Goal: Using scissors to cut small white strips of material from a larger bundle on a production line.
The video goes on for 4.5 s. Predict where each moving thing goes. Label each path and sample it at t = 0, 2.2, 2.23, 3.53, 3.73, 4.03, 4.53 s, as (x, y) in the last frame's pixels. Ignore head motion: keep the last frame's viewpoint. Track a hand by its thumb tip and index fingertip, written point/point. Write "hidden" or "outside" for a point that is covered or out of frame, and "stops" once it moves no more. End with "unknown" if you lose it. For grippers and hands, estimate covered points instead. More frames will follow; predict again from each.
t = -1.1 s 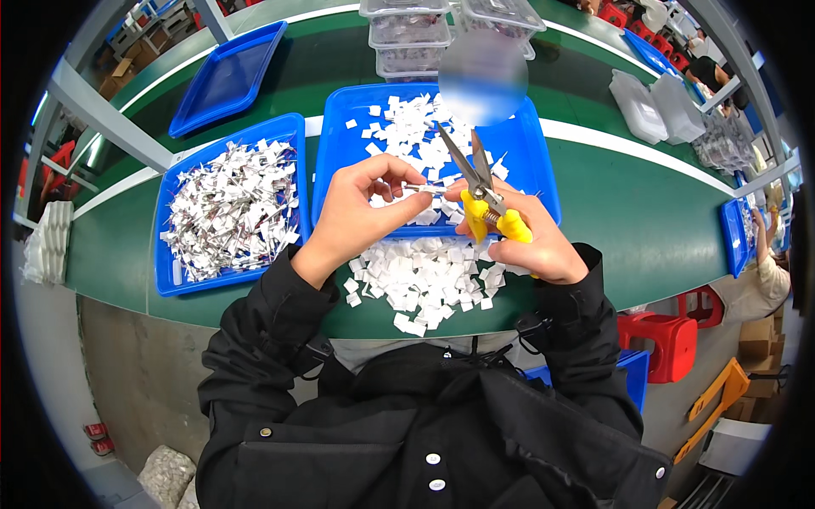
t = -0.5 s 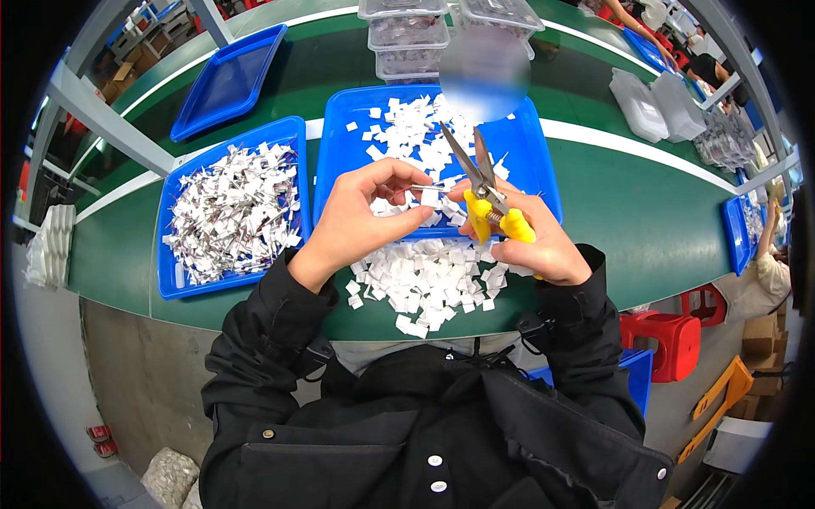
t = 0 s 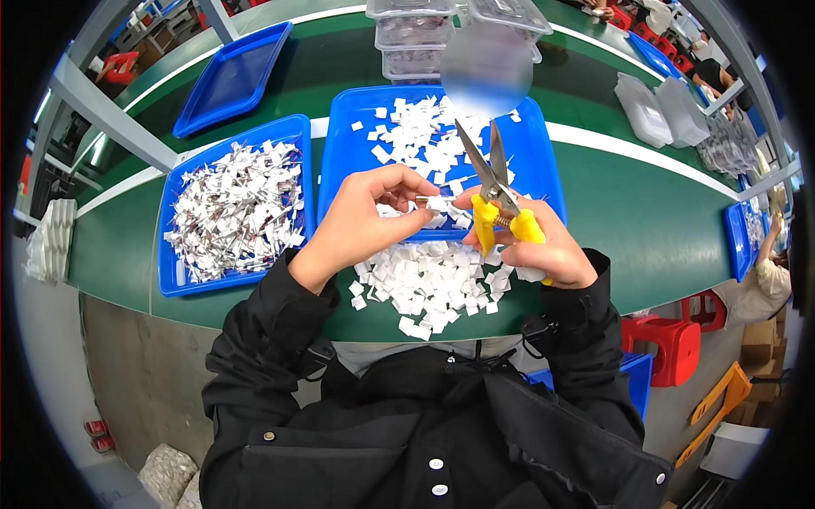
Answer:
yellow-handled scissors: (499, 200) (462, 221) (460, 222) (483, 209) (502, 203) (507, 195) (499, 199)
thin wire piece with white tag: (436, 200) (401, 197) (393, 197) hidden hidden hidden hidden
left hand: (429, 220)/(430, 196) (408, 206)/(414, 204) (394, 205)/(401, 206) (406, 189)/(401, 187) (416, 189)/(422, 179) (413, 197)/(425, 166) (419, 221)/(434, 178)
right hand: (510, 257)/(465, 205) (475, 250)/(474, 209) (474, 252)/(471, 212) (494, 259)/(451, 223) (527, 254)/(462, 228) (540, 247)/(473, 228) (529, 252)/(500, 233)

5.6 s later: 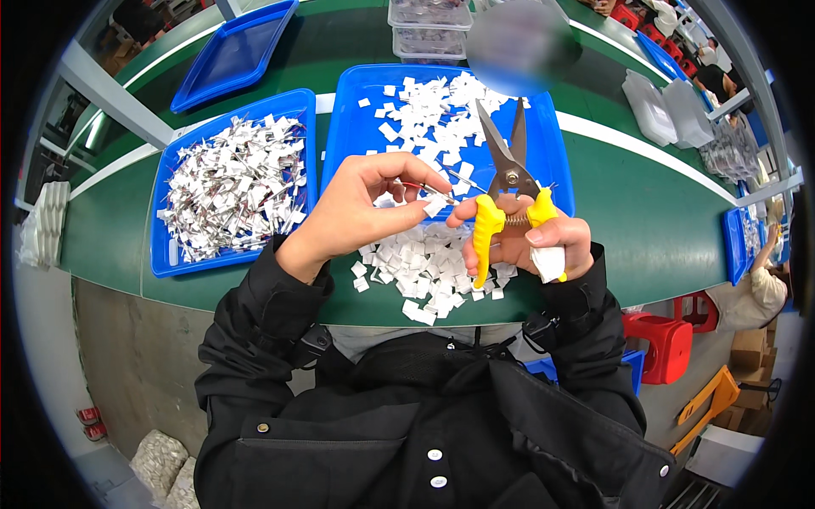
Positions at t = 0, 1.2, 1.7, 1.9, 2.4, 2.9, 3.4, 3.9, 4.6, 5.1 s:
yellow-handled scissors: (512, 185) (467, 196) (467, 201) (467, 199) (498, 183) (529, 153) (520, 164) (544, 158) (532, 160) (516, 176)
thin wire piece with white tag: (433, 193) (422, 168) (426, 170) (425, 167) hidden hidden hidden hidden hidden hidden
left hand: (420, 211)/(438, 191) (415, 178)/(417, 173) (416, 182)/(419, 181) (419, 179)/(424, 180) (265, 171)/(251, 166) unknown
right hand: (543, 241)/(470, 204) (474, 237)/(474, 173) (474, 239)/(473, 187) (475, 238)/(479, 188) (490, 226)/(482, 173) (506, 194)/(502, 146) (500, 206)/(499, 158) (520, 191)/(520, 142) (507, 196)/(508, 146) (509, 229)/(488, 168)

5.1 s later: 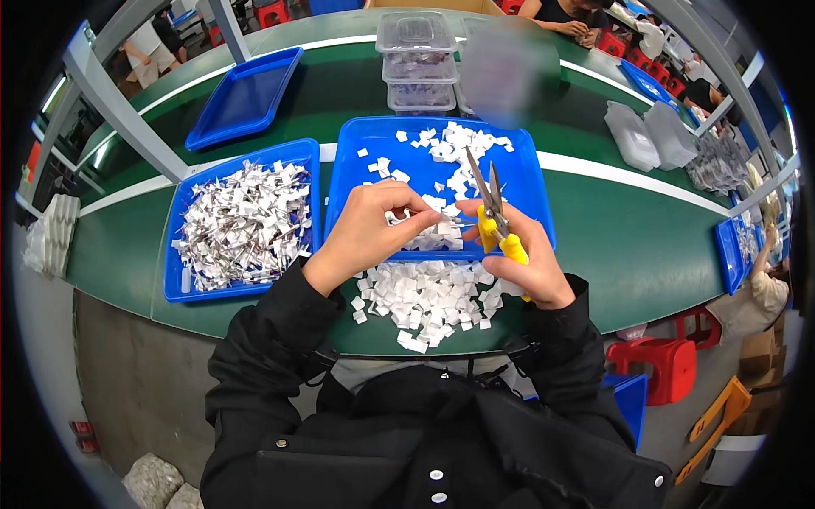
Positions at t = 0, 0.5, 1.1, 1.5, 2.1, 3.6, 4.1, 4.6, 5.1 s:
yellow-handled scissors: (494, 216) (486, 235) (476, 249) (468, 261) (483, 229) (508, 215) (495, 215) (503, 215) (509, 213)
thin wire piece with white tag: (439, 219) (438, 232) (431, 236) (432, 253) (410, 210) hidden hidden hidden hidden
thin wire piece with white tag: hidden hidden hidden hidden hidden hidden hidden (428, 173) (440, 228)
left hand: (431, 219)/(424, 216) (435, 244)/(438, 219) (430, 245)/(435, 232) (420, 260)/(426, 248) (411, 207)/(415, 203) (244, 150)/(279, 147) (373, 176)/(379, 167) (396, 181)/(391, 178) (424, 229)/(428, 228)
right hand: (490, 264)/(470, 211) (486, 282)/(459, 239) (482, 290)/(456, 244) (480, 300)/(451, 254) (481, 262)/(477, 207) (487, 248)/(488, 203) (479, 251)/(483, 203) (486, 258)/(477, 205) (502, 262)/(472, 207)

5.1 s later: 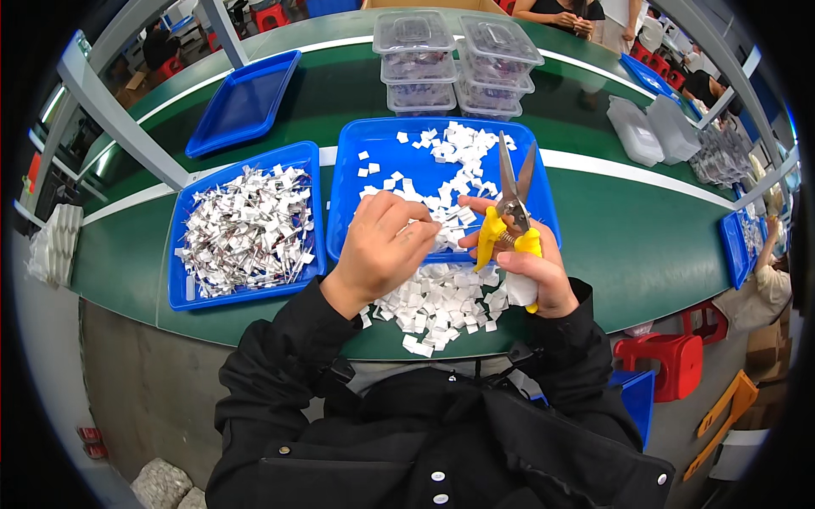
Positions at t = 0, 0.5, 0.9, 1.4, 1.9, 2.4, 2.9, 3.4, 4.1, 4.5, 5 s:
yellow-handled scissors: (512, 211) (489, 220) (495, 256) (473, 237) (468, 246) (492, 220) (514, 212) (504, 213) (497, 219) (494, 222) (483, 229)
thin wire piece with white tag: (442, 228) (440, 222) (455, 245) (417, 207) (423, 211) (354, 165) hidden hidden hidden hidden hidden
left hand: (426, 229)/(429, 228) (435, 232)/(431, 219) (455, 257)/(450, 260) (418, 217)/(422, 221) (426, 222)/(432, 221) (339, 180)/(359, 161) (409, 211)/(405, 206) (389, 207)/(387, 197) (403, 187)/(398, 180) (439, 222)/(441, 219) (429, 210)/(437, 209)
right hand: (505, 262)/(474, 206) (488, 274)/(455, 215) (490, 302)/(458, 248) (469, 281)/(459, 223) (468, 278)/(466, 234) (472, 260)/(471, 224) (490, 246)/(485, 200) (483, 252)/(476, 205) (483, 263)/(462, 207) (482, 268)/(459, 202) (470, 274)/(448, 207)

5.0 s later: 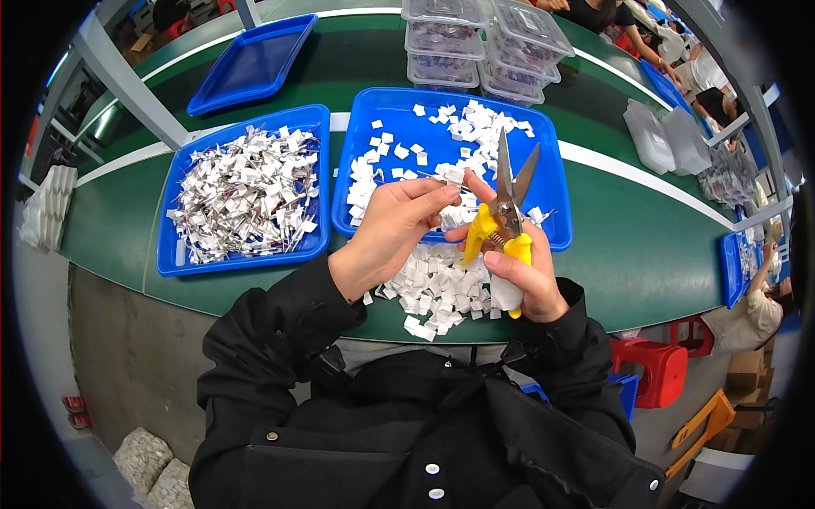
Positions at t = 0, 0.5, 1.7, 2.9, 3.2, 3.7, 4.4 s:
yellow-handled scissors: (506, 215) (518, 221) (492, 223) (516, 216) (512, 213) (511, 214) (494, 233)
thin wire piece with white tag: hidden hidden hidden hidden hidden (455, 191) (456, 218)
left hand: (449, 189)/(456, 189) (442, 186)/(444, 184) (451, 206)/(451, 201) (347, 124)/(360, 122) (380, 183)/(378, 179) (432, 191)/(431, 186) (449, 214)/(446, 200)
right hand: (489, 260)/(470, 187) (502, 251)/(507, 179) (495, 258)/(486, 193) (493, 243)/(502, 194) (490, 244)/(499, 194) (496, 258)/(486, 188) (483, 273)/(475, 217)

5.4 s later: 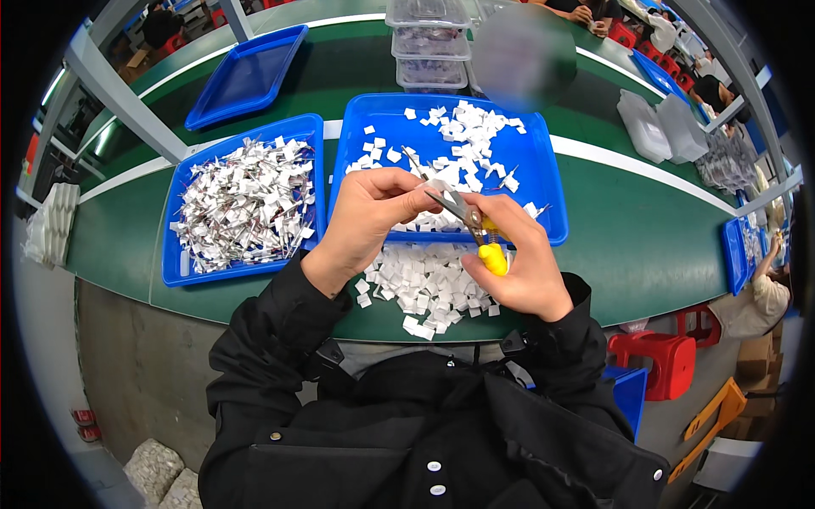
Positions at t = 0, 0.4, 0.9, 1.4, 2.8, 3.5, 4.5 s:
yellow-handled scissors: (471, 219) (471, 217) (516, 202) (583, 178) (502, 200) (505, 202) (491, 207)
thin wire piece with white tag: hidden hidden hidden hidden (447, 194) (428, 172) (407, 155)
left hand: (429, 194)/(434, 193) (432, 194)/(438, 196) (433, 190)/(429, 185) (331, 147)/(320, 130) (435, 188)/(445, 194) (428, 184)/(431, 184) (390, 164)/(400, 163)
right hand: (473, 256)/(465, 199) (471, 250)/(473, 208) (485, 234)/(489, 186) (593, 182)/(568, 155) (511, 259)/(471, 191) (488, 241)/(495, 167) (483, 228)/(491, 188)

